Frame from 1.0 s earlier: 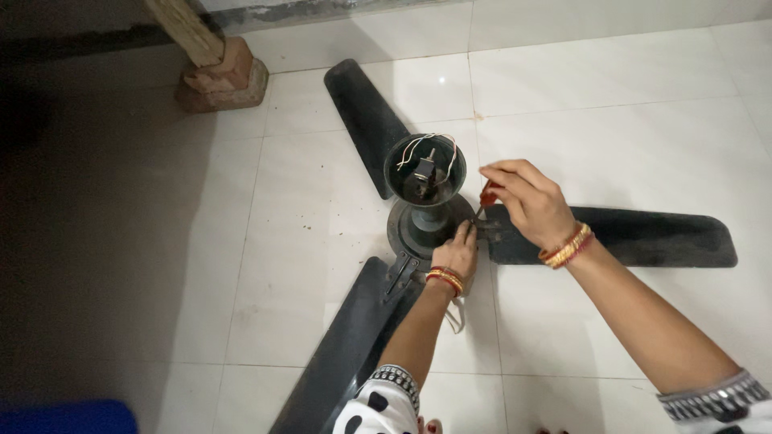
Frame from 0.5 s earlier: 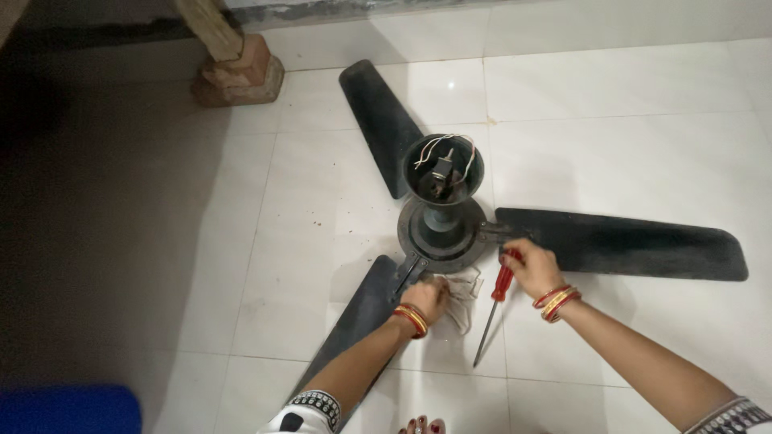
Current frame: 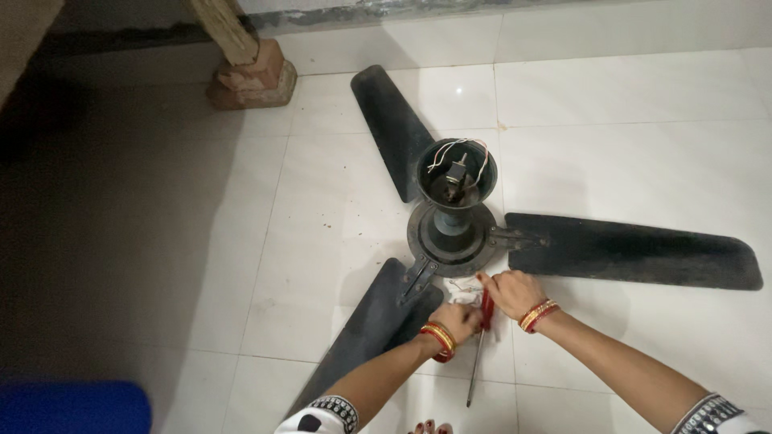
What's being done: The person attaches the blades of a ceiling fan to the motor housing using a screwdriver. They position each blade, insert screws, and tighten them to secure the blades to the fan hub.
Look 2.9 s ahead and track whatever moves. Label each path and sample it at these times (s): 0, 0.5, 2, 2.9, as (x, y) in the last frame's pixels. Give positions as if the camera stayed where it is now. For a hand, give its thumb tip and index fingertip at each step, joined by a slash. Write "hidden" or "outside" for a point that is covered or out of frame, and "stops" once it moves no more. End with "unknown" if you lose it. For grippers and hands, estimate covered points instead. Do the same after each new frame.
left hand: (475, 313)/(469, 317) (466, 241)/(473, 270) (464, 231)/(463, 263) (457, 223)/(464, 259)
right hand: (483, 276)/(495, 287) (487, 235)/(488, 280) (489, 226)/(486, 273) (491, 221)/(486, 272)

